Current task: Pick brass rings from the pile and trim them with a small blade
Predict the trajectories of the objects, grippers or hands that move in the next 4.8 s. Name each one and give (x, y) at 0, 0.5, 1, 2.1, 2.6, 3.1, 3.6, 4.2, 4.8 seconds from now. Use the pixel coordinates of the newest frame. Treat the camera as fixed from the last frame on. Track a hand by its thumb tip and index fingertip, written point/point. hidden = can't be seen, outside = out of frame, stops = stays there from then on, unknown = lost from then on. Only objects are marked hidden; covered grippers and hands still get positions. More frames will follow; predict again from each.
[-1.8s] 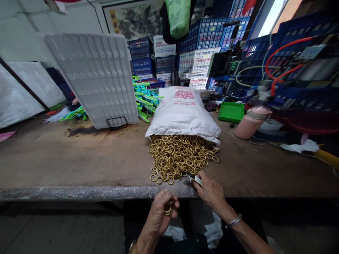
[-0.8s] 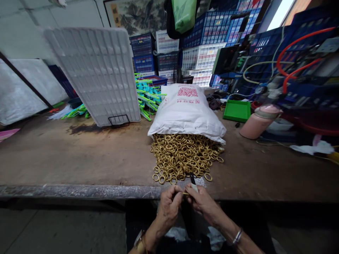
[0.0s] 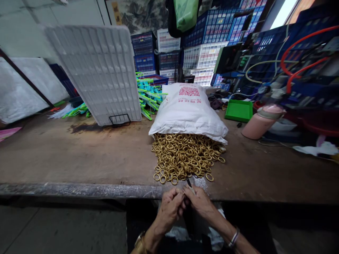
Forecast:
small blade with white handle: (191, 187) (193, 185) (188, 195) (212, 177) (209, 179) (201, 184) (196, 189) (196, 186) (189, 196)
brass ring: hidden hidden hidden hidden hidden (190, 193) (186, 193) (188, 194) (183, 193)
left hand: (184, 191)/(185, 201) (181, 191)/(183, 199) (179, 189)/(180, 197) (180, 194)/(184, 202) (180, 195)/(182, 200) (187, 194)/(188, 187) (188, 195)/(193, 201) (190, 194)/(191, 202) (185, 191)/(184, 199)
right hand: (183, 186)/(185, 198) (184, 185)/(185, 197) (187, 199)/(185, 202) (212, 178)/(212, 176) (211, 180)/(211, 178) (191, 190)/(194, 191) (187, 190)/(190, 198) (189, 187)/(191, 197) (196, 204)/(187, 200)

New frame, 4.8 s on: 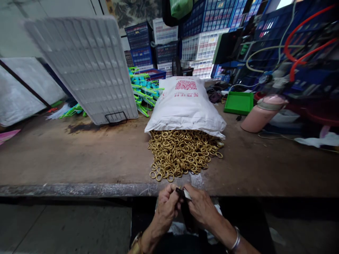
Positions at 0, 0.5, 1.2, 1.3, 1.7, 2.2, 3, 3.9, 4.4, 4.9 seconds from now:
small blade with white handle: (184, 193) (191, 180) (184, 168) (187, 170) (197, 174) (193, 182) (193, 180) (191, 181) (188, 183) (188, 185)
handful of brass rings: hidden (178, 220) (170, 210) (170, 210) (173, 198) hidden hidden hidden (175, 202) hidden
brass ring: (177, 190) (185, 200) hidden hidden hidden hidden hidden hidden hidden hidden
brass ring: hidden hidden (176, 181) (176, 181) (178, 181) (184, 181) (183, 178) (181, 180) (177, 185) (177, 186)
left hand: (179, 188)/(179, 197) (182, 200)/(184, 210) (173, 195)/(176, 199) (173, 194)/(177, 201) (178, 183)/(178, 188) (185, 178)/(185, 186) (184, 179)/(184, 188) (183, 181)/(183, 188) (177, 186)/(179, 192) (176, 186)/(177, 195)
right hand: (192, 200)/(183, 197) (197, 185)/(190, 182) (188, 170)/(186, 170) (191, 172)/(189, 172) (195, 173)/(194, 175) (190, 182)/(190, 185) (186, 176)/(190, 185) (184, 178)/(187, 187) (180, 181)/(182, 190) (180, 183)/(183, 191)

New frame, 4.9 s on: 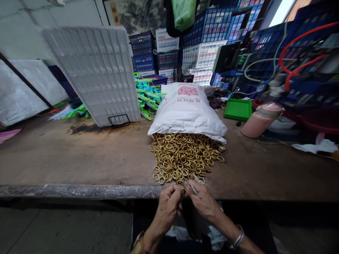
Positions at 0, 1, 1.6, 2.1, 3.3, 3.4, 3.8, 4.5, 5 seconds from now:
small blade with white handle: (192, 188) (194, 181) (194, 179) (190, 182) (191, 185) (192, 184) (191, 189) (192, 184) (192, 184)
brass ring: hidden (185, 192) (185, 191) (180, 186) (181, 191) stops
left hand: (181, 188)/(182, 197) (184, 191)/(187, 192) (182, 191)/(187, 191) (183, 188)/(186, 192) (184, 192)/(186, 200) stops
right hand: (185, 185)/(187, 193) (185, 185)/(185, 189) (184, 184)/(184, 187) (181, 182)/(183, 189) (183, 186)/(186, 197) stops

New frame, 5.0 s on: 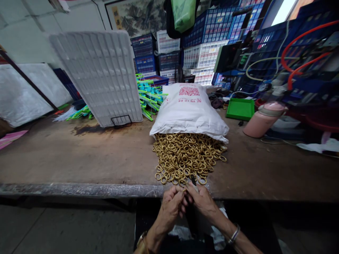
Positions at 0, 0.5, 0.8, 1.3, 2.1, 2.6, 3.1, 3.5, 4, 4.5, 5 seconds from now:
small blade with white handle: (194, 183) (195, 184) (190, 190) (185, 193) (196, 180) (191, 182) (189, 185) (188, 185) (189, 184) (190, 183) (186, 188)
handful of brass rings: hidden hidden hidden hidden hidden (175, 208) hidden hidden hidden (172, 206) (170, 203)
left hand: (184, 190)/(187, 197) (182, 190)/(184, 197) (180, 186)/(181, 194) (180, 187)/(181, 192) (182, 191)/(184, 196) (178, 189)/(180, 196) (178, 190)/(182, 197) (177, 190)/(181, 196) (177, 190)/(180, 196) (176, 189)/(179, 194) (174, 185)/(177, 189)
right hand: (186, 183)/(188, 197) (187, 184)/(188, 192) (189, 191)/(184, 193) (194, 200)/(185, 194) (199, 185)/(195, 184) (183, 182)/(186, 195) (180, 184)/(183, 193) (180, 184)/(184, 194) (180, 184)/(183, 194) (180, 183)/(184, 194) (177, 187)/(179, 196)

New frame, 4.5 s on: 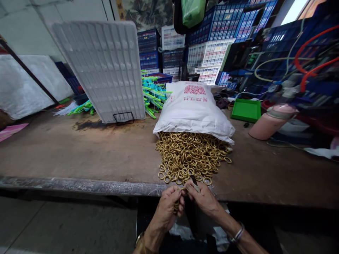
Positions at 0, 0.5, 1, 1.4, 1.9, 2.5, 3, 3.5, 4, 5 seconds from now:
small blade with white handle: (195, 184) (191, 189) (191, 190) (193, 187) (194, 185) (191, 190) (191, 189) (197, 181) (178, 184) (193, 169)
brass ring: (184, 189) (181, 187) (181, 188) (184, 190) (185, 193) (182, 193) (182, 193) (184, 198) hidden hidden
left hand: (181, 189)/(184, 194) (179, 186)/(182, 190) (181, 187)/(183, 191) (185, 191)/(185, 199) (186, 193)/(187, 201) (183, 192)/(183, 203) (182, 191)/(184, 199) (181, 193)/(184, 200) (175, 191)/(179, 196) (178, 173)/(177, 172)
right hand: (185, 184)/(189, 194) (181, 187)/(183, 196) (182, 187)/(184, 197) (186, 185)/(188, 193) (187, 185)/(190, 197) (184, 188)/(188, 197) (183, 188)/(186, 196) (189, 178)/(192, 187) (183, 188)/(174, 180) (183, 169)/(184, 174)

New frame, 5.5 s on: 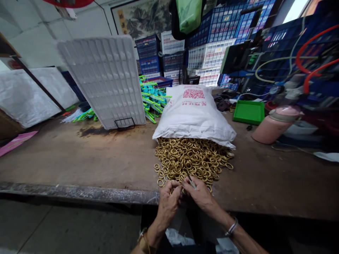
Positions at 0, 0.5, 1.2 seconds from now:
left hand: (182, 185)/(182, 187) (184, 188)/(184, 194) (181, 187)/(183, 194)

